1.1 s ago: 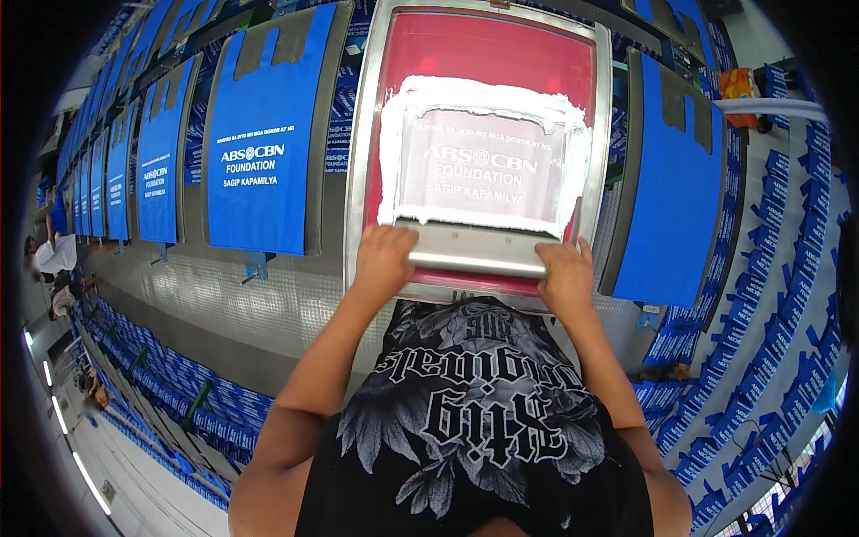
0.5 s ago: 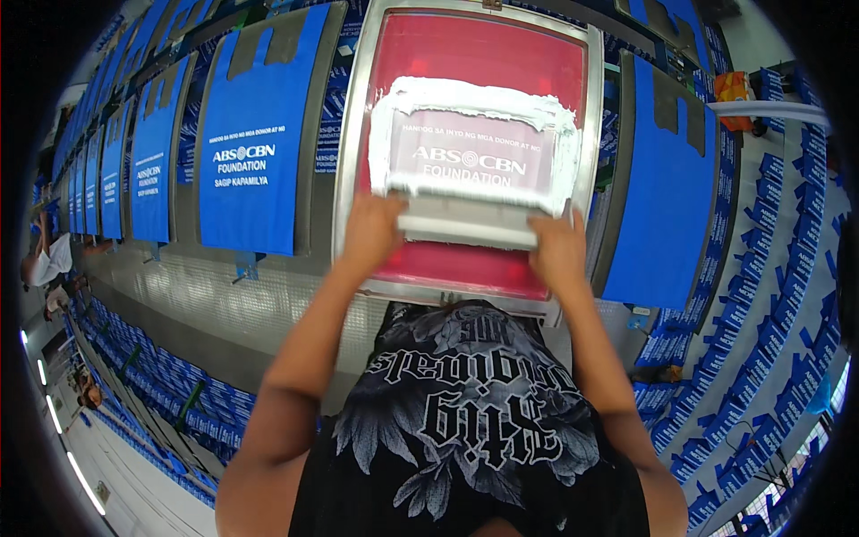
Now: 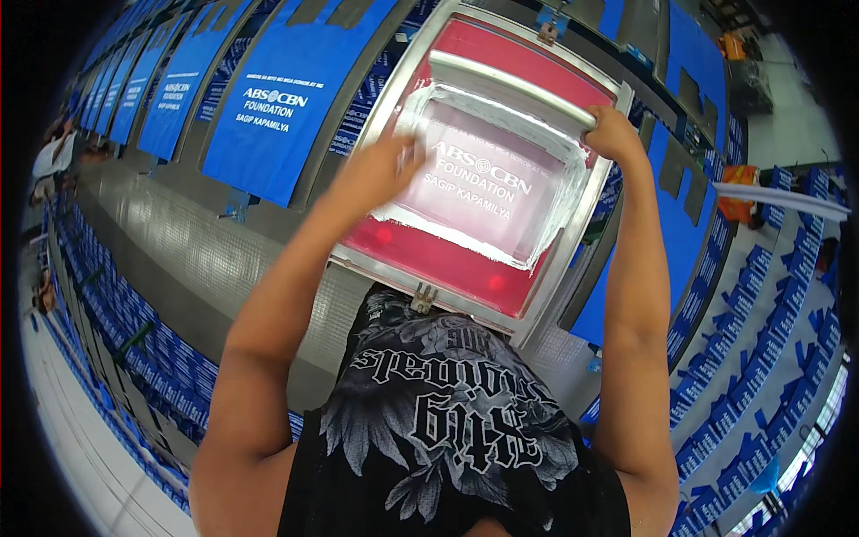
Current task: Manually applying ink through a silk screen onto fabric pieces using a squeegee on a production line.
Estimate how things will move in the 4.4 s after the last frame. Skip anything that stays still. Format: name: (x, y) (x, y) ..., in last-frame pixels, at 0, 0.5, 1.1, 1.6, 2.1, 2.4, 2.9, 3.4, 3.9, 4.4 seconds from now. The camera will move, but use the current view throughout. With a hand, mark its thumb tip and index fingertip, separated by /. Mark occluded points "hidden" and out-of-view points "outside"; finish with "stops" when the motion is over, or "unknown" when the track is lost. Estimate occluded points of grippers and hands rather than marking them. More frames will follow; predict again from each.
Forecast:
metal-handled squeegee: (513, 89) (504, 97) (451, 221) (464, 195) (628, 294) (632, 280) (631, 277) (629, 324) (637, 273) (648, 279)
red silk screen with metal frame: (483, 164) (478, 171) (469, 162) (469, 168) (623, 257) (631, 253) (624, 259) (632, 253) stops
left hand: (422, 169)/(411, 156) (436, 317)/(426, 333) (426, 301)/(417, 318) (320, 177)/(323, 175) (532, 264)/(523, 250) (555, 268)/(541, 252) (550, 256)/(533, 242) (599, 315)/(609, 296) (594, 254)/(610, 241) (615, 248)/(627, 241)
right hand: (585, 139)/(576, 118) (562, 137)/(553, 111) (526, 264)/(534, 239) (537, 233)/(541, 220) (666, 328)/(668, 316) (674, 311)/(677, 299) (672, 308)/(674, 296) (657, 344)/(658, 327) (667, 297)/(668, 280) (672, 309)/(669, 296)

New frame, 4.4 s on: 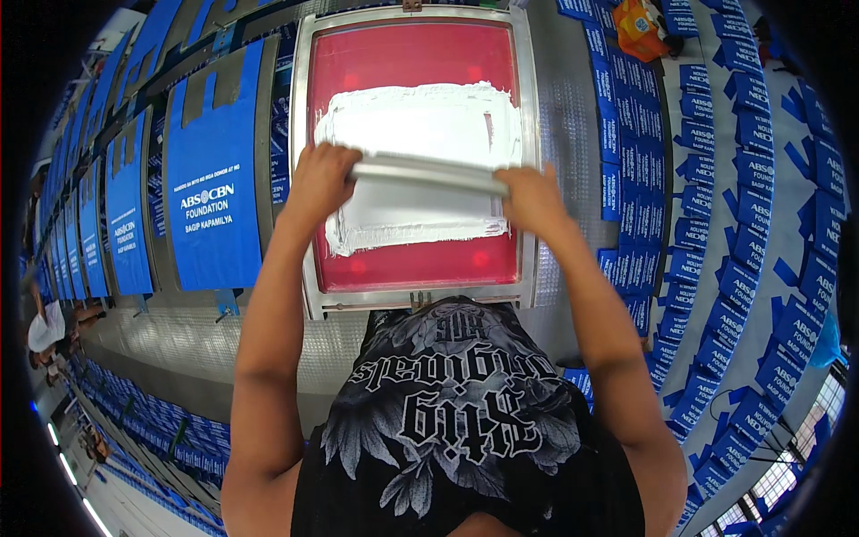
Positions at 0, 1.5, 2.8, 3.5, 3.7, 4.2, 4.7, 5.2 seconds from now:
metal-handled squeegee: (429, 175) (429, 250) (414, 109) (408, 95) (402, 64) (401, 71) (406, 251) (417, 187)
left hand: (345, 173)/(357, 155) (355, 260)/(360, 240) (355, 132)/(350, 117) (350, 119)/(336, 98) (351, 174)/(329, 168) (440, 318)/(439, 332) (435, 305)/(434, 322) (303, 243)/(294, 245)
right hand: (515, 190)/(500, 175) (509, 249)/(494, 226) (501, 128)/(487, 112) (498, 100)/(481, 83) (505, 74)/(485, 60) (471, 78)/(450, 59) (476, 256)/(462, 231) (495, 195)/(497, 179)

